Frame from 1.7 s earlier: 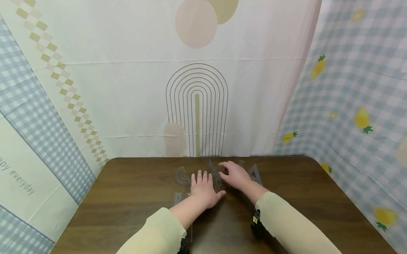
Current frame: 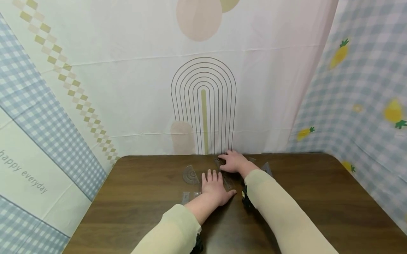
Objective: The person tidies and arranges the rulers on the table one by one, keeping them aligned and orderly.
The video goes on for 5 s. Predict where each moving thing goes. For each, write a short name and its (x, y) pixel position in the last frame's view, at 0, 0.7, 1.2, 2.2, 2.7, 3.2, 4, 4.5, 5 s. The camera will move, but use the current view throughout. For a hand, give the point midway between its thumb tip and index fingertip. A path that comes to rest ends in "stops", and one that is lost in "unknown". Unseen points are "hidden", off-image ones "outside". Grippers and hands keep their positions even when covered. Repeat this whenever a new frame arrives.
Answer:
right hand: (220, 161) (222, 162) (224, 162) (227, 157) (226, 156) (227, 155) (227, 155) (226, 158) (225, 161)

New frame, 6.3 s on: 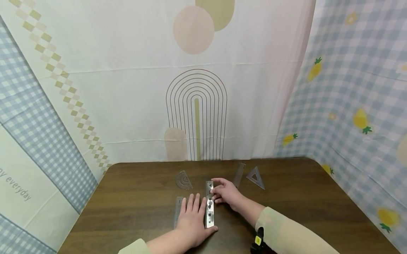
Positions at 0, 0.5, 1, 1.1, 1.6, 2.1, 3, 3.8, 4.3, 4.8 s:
clear stencil ruler with cut-out shapes: (210, 204) (209, 212) (207, 216) (206, 217) (205, 219) stops
left hand: (213, 212) (213, 220) (211, 225) (211, 226) unknown
right hand: (214, 184) (211, 191) (209, 196) (209, 197) (207, 200) (205, 202) (204, 201) (204, 201) (205, 198) (213, 192)

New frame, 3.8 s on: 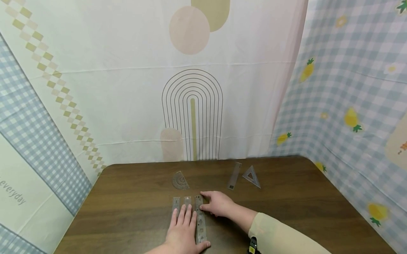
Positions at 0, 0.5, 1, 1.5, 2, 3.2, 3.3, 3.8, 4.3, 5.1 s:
clear stencil ruler with cut-out shapes: (200, 219) (198, 198) stops
right hand: (201, 200) (202, 197) (210, 192) (218, 188) (222, 183) (235, 172) (235, 172) (237, 170) (240, 168) (240, 166)

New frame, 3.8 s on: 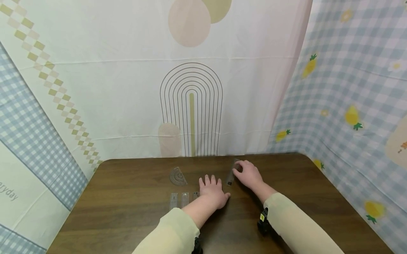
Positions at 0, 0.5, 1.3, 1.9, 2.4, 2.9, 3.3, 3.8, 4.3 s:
left hand: (226, 186) (229, 184) (231, 180) stops

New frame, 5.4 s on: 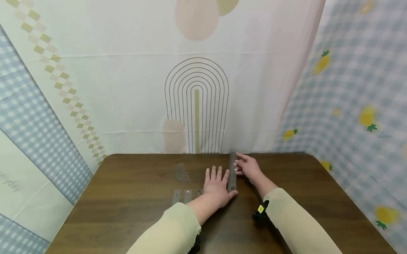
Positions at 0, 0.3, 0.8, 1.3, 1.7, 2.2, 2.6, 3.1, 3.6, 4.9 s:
clear straight ruler with dark label: (232, 171) (231, 173) (229, 180) (227, 187) (225, 195) (222, 205) (220, 212) (218, 214) (216, 218) (215, 219)
left hand: (236, 180) (233, 182) (232, 187) (230, 193) (226, 200) (224, 209) (222, 215) unknown
right hand: (238, 156) (236, 158) (233, 162) (230, 167) (226, 173) (222, 180) (220, 186) (217, 188) (216, 190) (215, 193)

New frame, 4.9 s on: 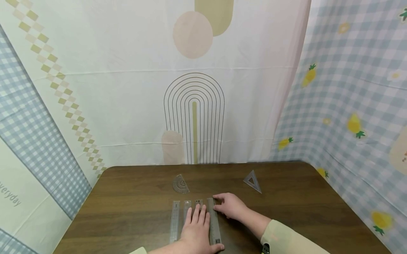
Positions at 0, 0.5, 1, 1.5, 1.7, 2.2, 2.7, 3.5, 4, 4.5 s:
clear straight ruler with dark label: (214, 221) (213, 222) (213, 223) (212, 223) (214, 231) stops
right hand: (214, 202) (214, 203) (214, 203) (213, 202) (213, 202) (218, 198) (225, 195) (236, 190) (243, 186) (251, 182)

